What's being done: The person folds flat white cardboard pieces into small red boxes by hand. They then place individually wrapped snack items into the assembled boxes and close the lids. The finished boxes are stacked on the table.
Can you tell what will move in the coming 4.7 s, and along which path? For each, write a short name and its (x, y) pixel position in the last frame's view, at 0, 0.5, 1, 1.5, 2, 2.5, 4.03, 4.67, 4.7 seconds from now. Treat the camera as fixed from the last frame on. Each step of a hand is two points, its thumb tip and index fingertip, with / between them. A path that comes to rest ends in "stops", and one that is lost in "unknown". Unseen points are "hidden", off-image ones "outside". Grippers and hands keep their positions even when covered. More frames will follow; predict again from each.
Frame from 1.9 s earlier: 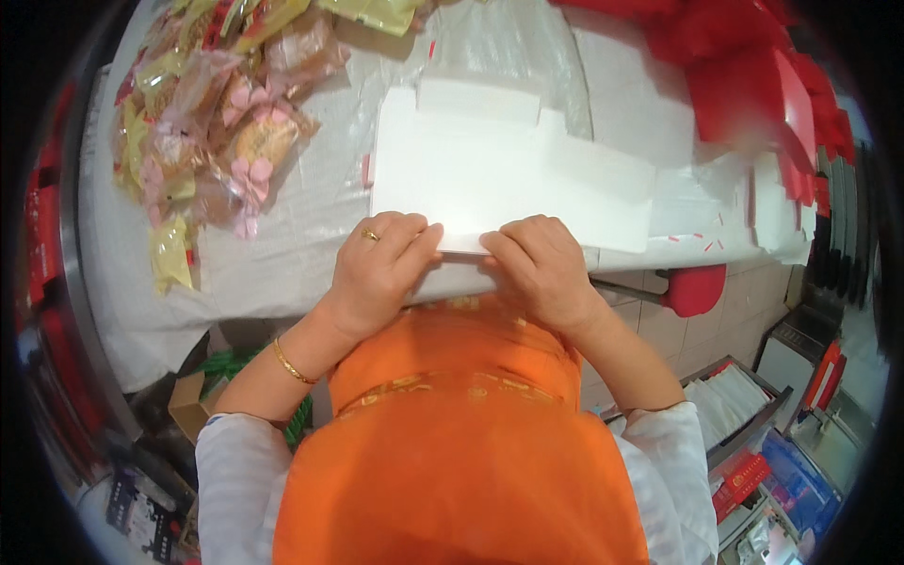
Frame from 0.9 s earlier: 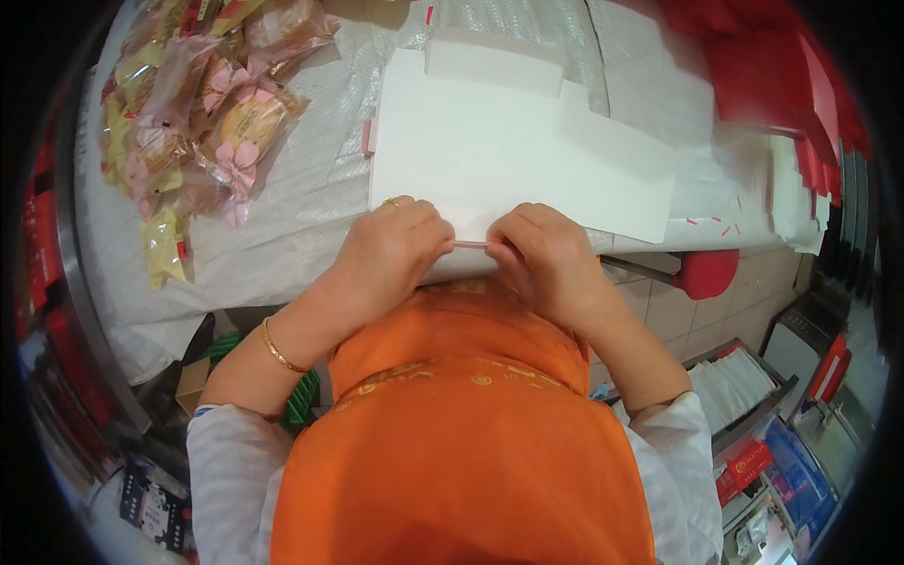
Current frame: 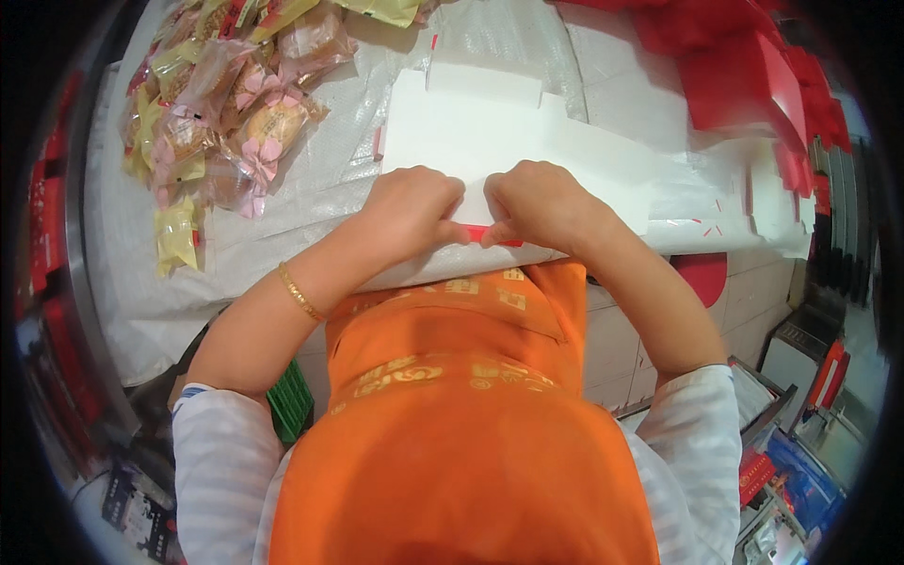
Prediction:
flat white and red cardboard box blanks: (497, 148) (510, 150) (513, 152) (513, 152) (525, 144) (519, 153) (511, 178) (487, 181) (488, 182)
left hand: (455, 233)/(434, 215) (465, 240)/(460, 220) (476, 237)/(488, 222) (482, 231)/(492, 214) (494, 231)/(501, 215) (469, 227)/(472, 220) (446, 220)/(500, 188) (452, 225)/(475, 200) (453, 226)/(477, 201)
right hand: (497, 243)/(521, 221) (514, 225)/(522, 206) (530, 246)/(539, 219) (536, 246)/(537, 219) (543, 222)/(542, 217) (504, 197)/(505, 190) (515, 307)/(521, 298) (568, 186)/(578, 187) (564, 183)/(572, 186)

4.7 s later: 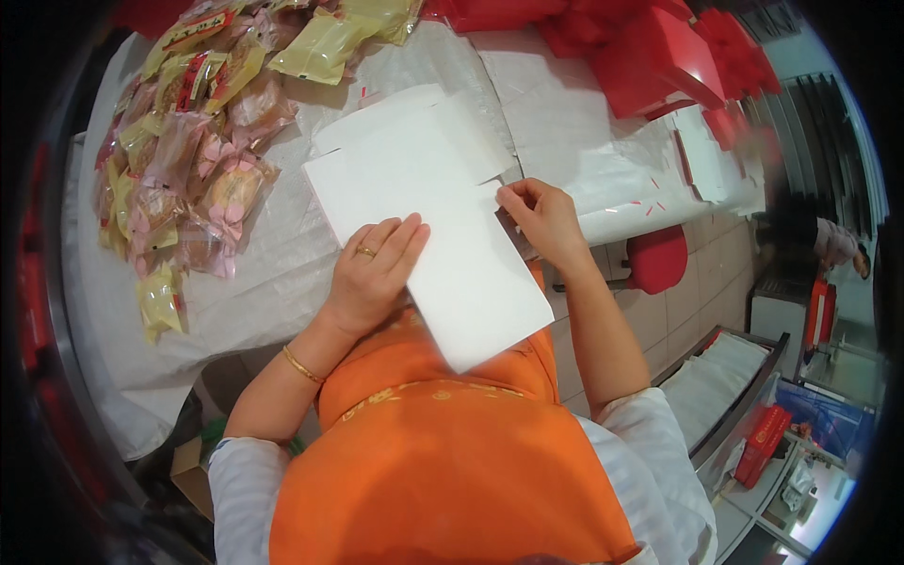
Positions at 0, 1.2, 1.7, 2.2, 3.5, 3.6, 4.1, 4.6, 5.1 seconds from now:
flat white and red cardboard box blanks: (429, 212) (440, 200) (425, 198) (420, 199) (433, 201) (433, 205) (429, 164) (415, 157) (419, 160)
left hand: (405, 257)/(421, 230) (414, 265)/(426, 238) (393, 267)/(406, 229) (400, 244)/(395, 233) (397, 242)/(398, 221) (395, 239)/(396, 220) (407, 221)/(386, 209) (398, 215)/(366, 195) (394, 215)/(375, 212)
right hand: (500, 198)/(509, 200) (473, 236)/(473, 226) (444, 222)/(449, 215) (460, 234)/(456, 219) (484, 221)/(472, 212) (479, 222)/(473, 212) (460, 199)/(467, 176) (459, 196)/(474, 174) (476, 200)/(491, 187)

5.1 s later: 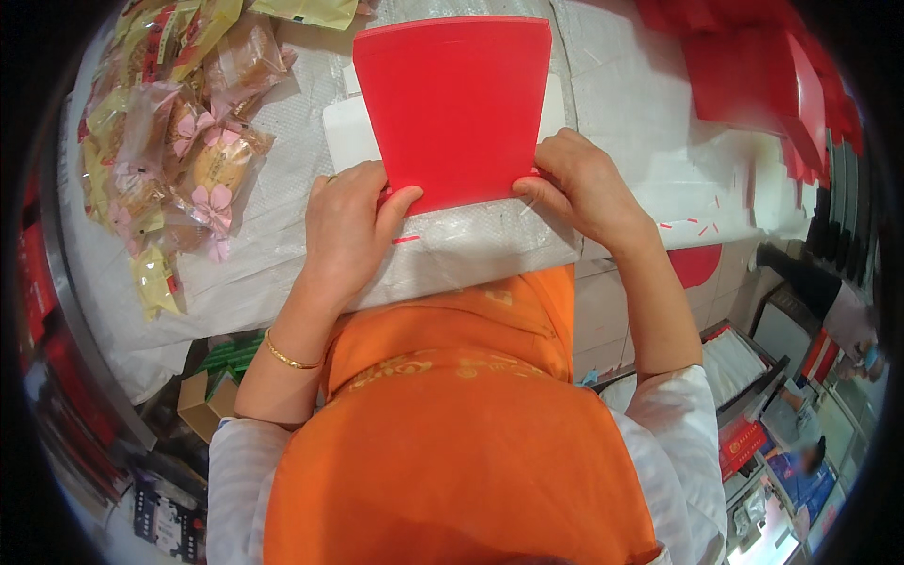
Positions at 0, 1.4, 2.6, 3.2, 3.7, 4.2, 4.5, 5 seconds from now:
flat white and red cardboard box blanks: (455, 127) (459, 194) (446, 149) (457, 182) (451, 187) (445, 188) (446, 186) (446, 141)
left hand: (417, 194)/(394, 185) (417, 267)/(434, 253) (435, 219)/(396, 177) (393, 245)/(401, 233) (430, 284)/(431, 264) (427, 301)/(440, 308) (411, 316)/(448, 306) (411, 293)/(432, 276)
right hand: (518, 187)/(539, 173) (522, 256)/(508, 236) (490, 200)/(525, 174) (516, 271)/(511, 264) (498, 260)/(505, 247) (497, 311)/(511, 289) (508, 316)/(497, 310) (478, 286)/(473, 280)

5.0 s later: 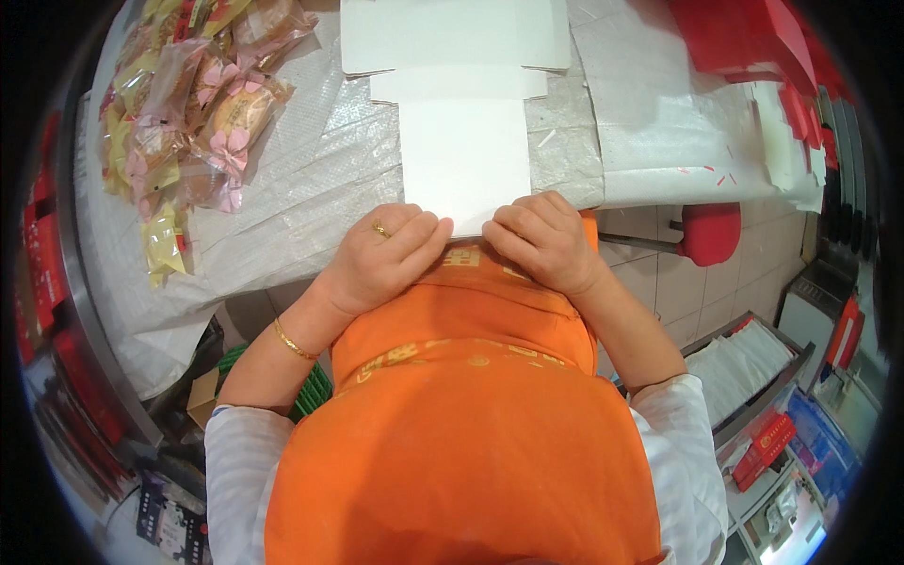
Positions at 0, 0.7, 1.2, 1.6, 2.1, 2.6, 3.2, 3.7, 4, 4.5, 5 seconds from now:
flat white and red cardboard box blanks: (459, 88) (457, 86) (447, 76) (438, 65) (439, 59) (440, 54) (457, 58) (514, 92) (491, 72) (517, 71) (528, 69)
left hand: (429, 245)/(450, 221) (439, 225)/(435, 219) (455, 219)/(429, 215) (455, 218)/(433, 213) (435, 211)/(429, 202) (433, 199)/(402, 175) (365, 55)/(353, 54) (464, 202)/(469, 214) (363, 145)/(354, 131) (397, 72)/(364, 68) (433, 80)/(416, 60)
right hand: (500, 237)/(494, 226) (497, 221)/(502, 213) (500, 213)/(509, 209) (505, 209)/(516, 199) (509, 193)/(516, 172) (511, 188)/(528, 157) (536, 175)/(556, 133) (672, 108)/(665, 82) (641, 40)/(640, 10) (446, 126)/(429, 79) (455, 127)/(449, 64)

